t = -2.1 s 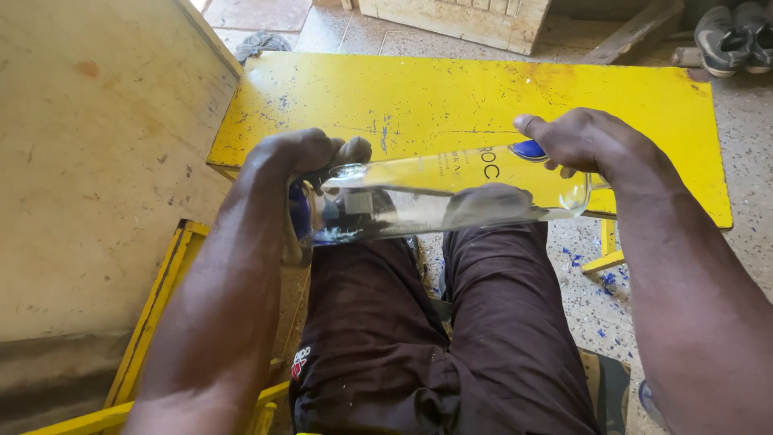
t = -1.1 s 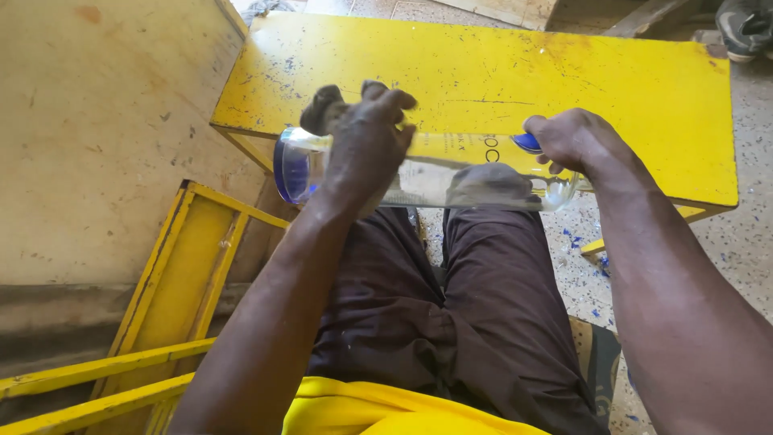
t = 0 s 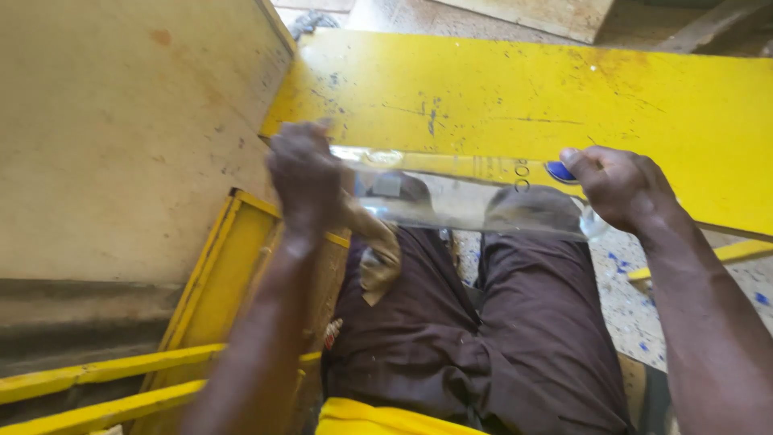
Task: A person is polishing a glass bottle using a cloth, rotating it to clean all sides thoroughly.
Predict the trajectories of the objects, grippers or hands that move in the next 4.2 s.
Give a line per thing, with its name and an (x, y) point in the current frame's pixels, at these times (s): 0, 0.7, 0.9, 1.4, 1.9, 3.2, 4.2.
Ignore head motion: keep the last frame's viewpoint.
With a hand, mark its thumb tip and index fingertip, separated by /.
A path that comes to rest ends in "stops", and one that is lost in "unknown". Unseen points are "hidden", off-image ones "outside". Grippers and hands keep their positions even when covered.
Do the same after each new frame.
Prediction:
clear glass vodka bottle: (465, 193) (477, 184) (469, 192) (468, 191) (450, 186) (460, 192) (467, 195)
beige cloth: (368, 242) (195, 135) (267, 130) (189, 192) (213, 215) (230, 190) (331, 193)
left hand: (332, 144)/(320, 154) (153, 93)/(173, 110) (203, 76)/(225, 82) (164, 181)/(190, 191) (173, 178)/(193, 184) (127, 175)/(163, 179) (337, 135)/(349, 135)
right hand: (568, 151)/(569, 172) (574, 157)/(569, 171) (567, 161)/(566, 171) (566, 160)/(565, 170) (565, 157)/(557, 172) (561, 155)/(563, 175) (539, 201)/(569, 177)

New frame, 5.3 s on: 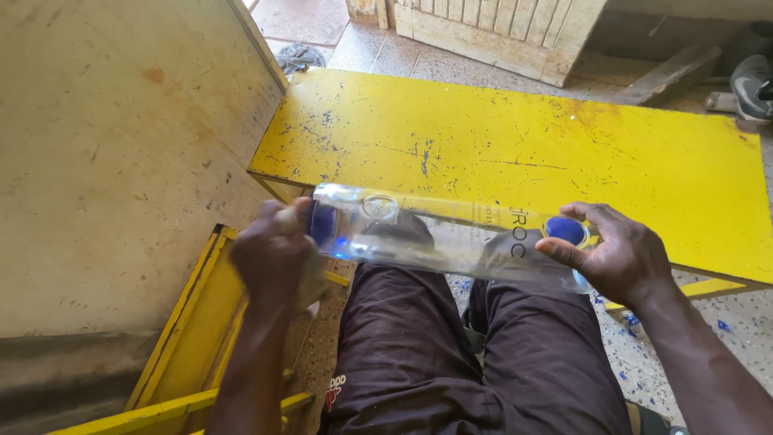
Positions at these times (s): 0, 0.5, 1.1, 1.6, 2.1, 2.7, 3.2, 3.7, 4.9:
clear glass vodka bottle: (465, 239) (461, 232) (455, 234) (471, 239) (469, 238) (474, 247) (490, 258) (477, 256) (482, 241)
beige cloth: (304, 260) (397, 242) (292, 164) (321, 171) (338, 173) (365, 194) (440, 230) (473, 217) (528, 193)
left hand: (294, 202)/(286, 218) (482, 232)/(445, 193) (389, 199)/(393, 199) (397, 195)/(375, 195) (417, 196)/(395, 197) (439, 197)/(417, 218) (471, 258)/(459, 228) (426, 180)/(399, 196) (422, 186)/(403, 220)
right hand: (541, 239)/(560, 213) (534, 244)/(555, 214) (523, 241)/(542, 210) (560, 221)/(551, 207) (559, 217)/(550, 203) (567, 206)/(557, 221) (427, 169)/(408, 201) (495, 239)/(496, 217) (542, 175)/(539, 184)

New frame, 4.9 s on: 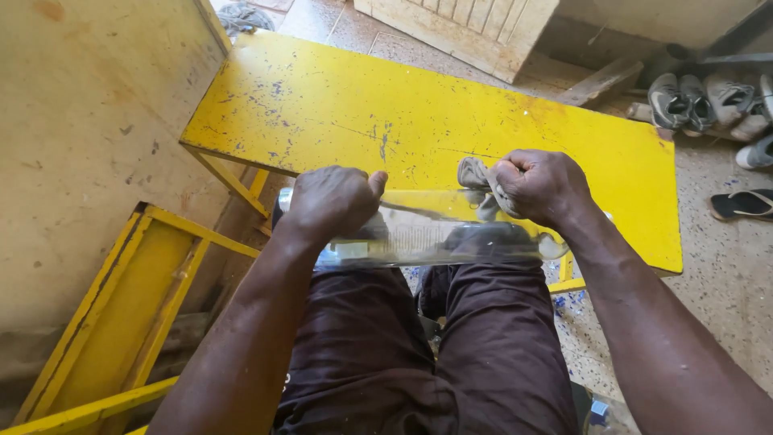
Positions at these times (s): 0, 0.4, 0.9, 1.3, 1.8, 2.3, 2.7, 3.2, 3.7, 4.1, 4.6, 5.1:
clear glass vodka bottle: (441, 230) (436, 223) (438, 224) (458, 231) (460, 225) (460, 225) (453, 227) (455, 223) (470, 224) (470, 223) (474, 222) (464, 211)
beige cloth: (487, 184) (467, 172) (487, 167) (516, 208) (524, 197) (537, 190) (528, 195) (523, 174) (390, 164) (549, 196) (578, 198) (577, 196)
left hand: (384, 170)/(361, 204) (384, 170)/(364, 189) (391, 173)/(376, 192) (410, 157)/(400, 168) (397, 218)/(361, 171) (339, 164)/(337, 163) (310, 172)/(309, 173) (312, 168)/(330, 173) (305, 175)/(328, 177) (336, 181)/(329, 173) (335, 168)/(332, 170) (331, 171)/(336, 173)
right hand: (502, 167)/(496, 175) (428, 171)/(436, 181) (443, 160)/(445, 170) (521, 168)/(531, 191) (532, 163)/(518, 180) (539, 162)/(547, 182) (468, 196)/(467, 183) (518, 176)/(523, 173) (387, 192)/(395, 191) (452, 193)/(469, 199) (532, 185)/(548, 192) (544, 162)/(549, 174)

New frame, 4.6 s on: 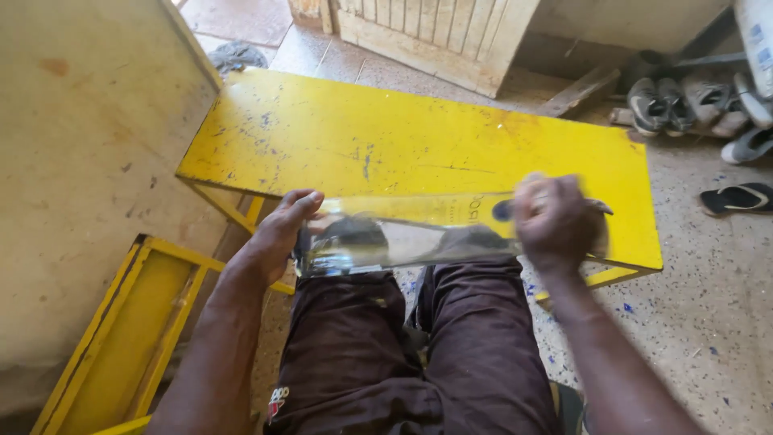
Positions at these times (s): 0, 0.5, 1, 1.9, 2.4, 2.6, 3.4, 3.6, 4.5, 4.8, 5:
clear glass vodka bottle: (453, 230) (442, 220) (438, 253) (439, 255) (452, 248) (442, 241) (437, 246) (453, 239) (444, 244) (442, 236) (435, 238)
beige cloth: (550, 199) (547, 197) (546, 221) (379, 230) (376, 256) (543, 235) (543, 221) (309, 267) (533, 198) (386, 241) (558, 217)
left hand: (317, 189)/(318, 191) (314, 191)/(321, 193) (314, 233)/(297, 196) (296, 215)/(305, 210) (317, 210)/(323, 205) (313, 209)/(320, 207) (315, 215)/(323, 217) (309, 210)/(320, 213) (321, 228)/(299, 202) (301, 211)/(311, 210) (303, 213)/(314, 210)
right hand: (506, 191)/(522, 196) (512, 169)/(521, 180) (503, 195)/(522, 207) (419, 235)/(433, 233) (345, 242)/(360, 236) (482, 207)/(488, 205) (512, 194)/(525, 206) (315, 299)/(324, 300) (484, 199)/(501, 203) (310, 251)/(320, 241) (485, 201)/(472, 198)

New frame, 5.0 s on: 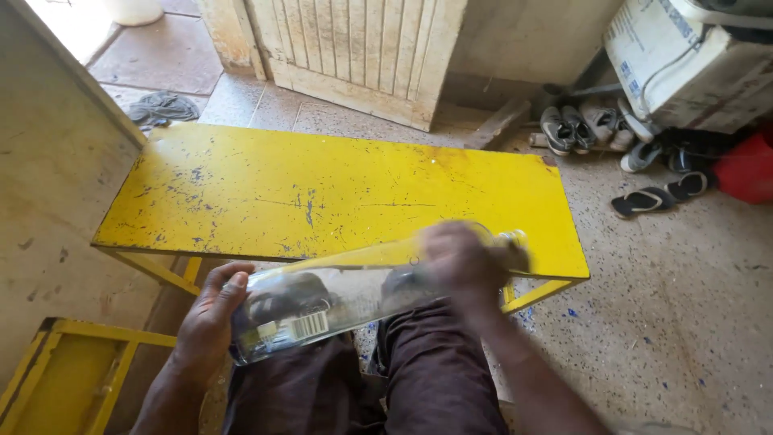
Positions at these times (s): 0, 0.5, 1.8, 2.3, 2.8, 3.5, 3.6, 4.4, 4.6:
clear glass vodka bottle: (380, 284) (385, 285) (397, 279) (400, 278) (388, 277) (399, 274) (384, 273) (395, 273) (393, 269)
beige cloth: (489, 251) (314, 275) (367, 249) (352, 276) (431, 235) (292, 276) (354, 257) (287, 297) (384, 243)
left hand: (240, 278)/(251, 272) (226, 284)/(247, 277) (256, 299)/(255, 260) (241, 289)/(256, 269) (259, 275)/(268, 254) (257, 279)/(266, 261) (249, 281)/(258, 264) (255, 280)/(264, 261) (263, 276)/(270, 256)
right hand: (422, 244)/(410, 241) (262, 290)/(262, 289) (351, 245)/(371, 251) (324, 264)/(339, 268) (401, 230)/(425, 236) (292, 289)/(306, 270) (341, 265)/(354, 257) (305, 309)/(309, 301) (348, 266)/(358, 262)

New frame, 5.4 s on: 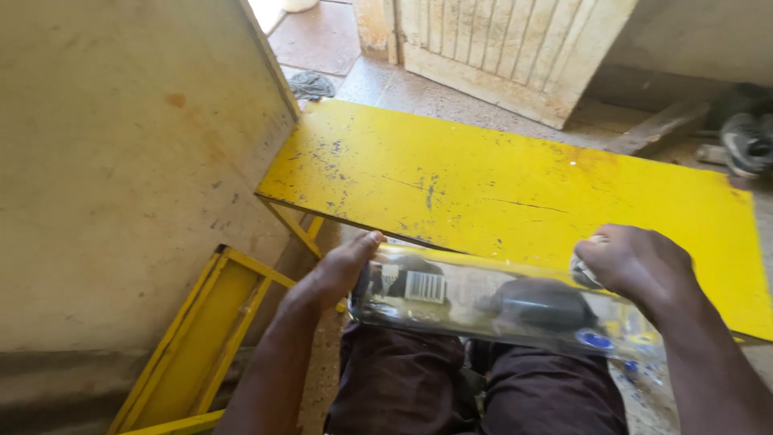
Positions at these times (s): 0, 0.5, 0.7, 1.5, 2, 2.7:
clear glass vodka bottle: (513, 307) (536, 302) (533, 297) (530, 297) (531, 297) (522, 296)
beige cloth: (588, 263) (589, 246) (584, 243) stops
left hand: (374, 233)/(389, 239) (419, 260)/(387, 232) (397, 251)/(392, 236) (399, 251)/(392, 249) (420, 276)/(393, 246) (379, 281)/(380, 233)
right hand: (582, 251)/(593, 264) (586, 236)/(599, 249) (582, 236)/(593, 248) (579, 232)/(595, 242) stops

